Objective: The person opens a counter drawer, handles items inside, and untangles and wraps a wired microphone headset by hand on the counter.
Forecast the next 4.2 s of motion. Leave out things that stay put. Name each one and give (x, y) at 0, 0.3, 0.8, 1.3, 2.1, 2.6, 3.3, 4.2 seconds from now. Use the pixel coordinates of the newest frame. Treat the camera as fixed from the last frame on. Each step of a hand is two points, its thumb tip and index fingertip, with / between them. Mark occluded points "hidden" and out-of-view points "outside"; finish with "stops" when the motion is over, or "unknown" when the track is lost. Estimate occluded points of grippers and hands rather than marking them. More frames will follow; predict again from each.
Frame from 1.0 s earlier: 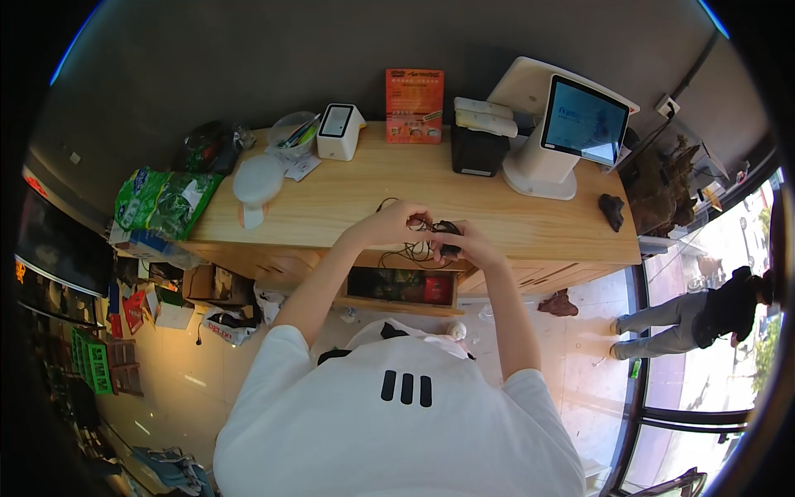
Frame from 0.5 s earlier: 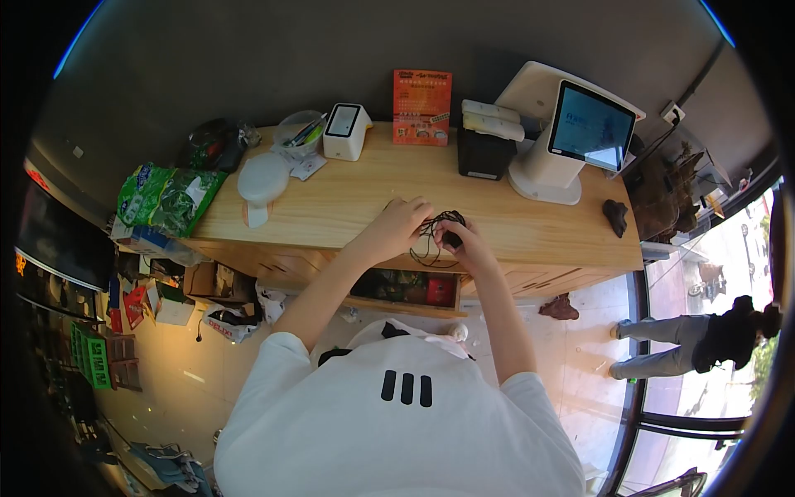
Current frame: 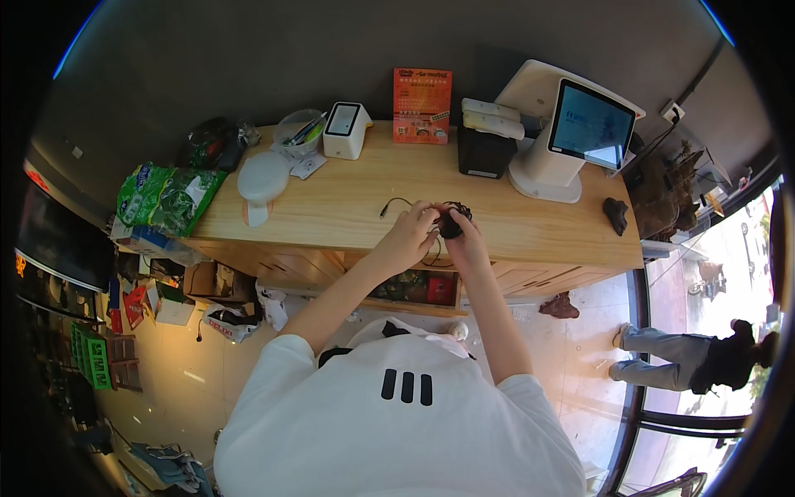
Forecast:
black wired microphone headset: (450, 222) (454, 221) (458, 222) (464, 245) (455, 226) (457, 235) (449, 237) (457, 224)
left hand: (432, 233)/(437, 218) (434, 236)/(440, 223) (435, 237)/(426, 231) (370, 211)/(361, 216) (391, 201)/(384, 190) (430, 218)/(429, 219) (403, 200)/(401, 213) (426, 233)/(425, 235)
right hand: (456, 212)/(450, 207) (458, 211)/(448, 208) (456, 212)/(445, 211) (471, 240)/(462, 245) (463, 214)/(450, 213) (459, 224)/(452, 228) (454, 224)/(446, 231) (472, 203)/(456, 198)

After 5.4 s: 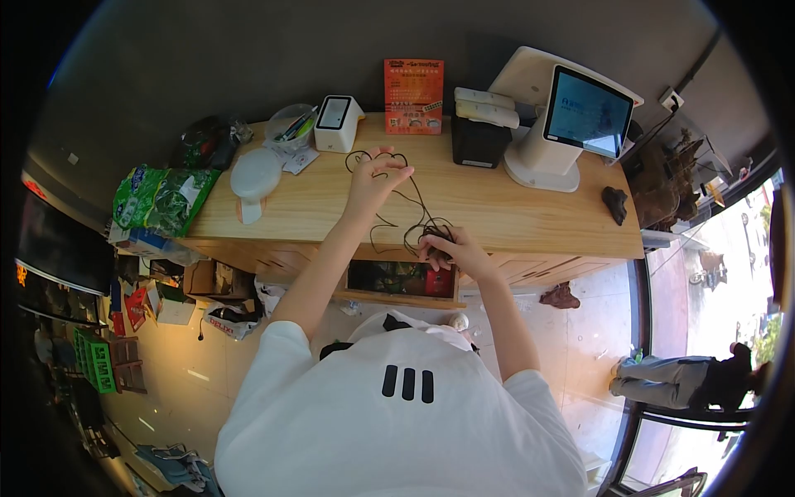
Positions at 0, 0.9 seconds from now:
black wired microphone headset: (432, 240) (470, 194)
left hand: (410, 170)/(404, 173) (450, 207)/(445, 205)
right hand: (430, 239)/(426, 246) (465, 181)/(471, 190)

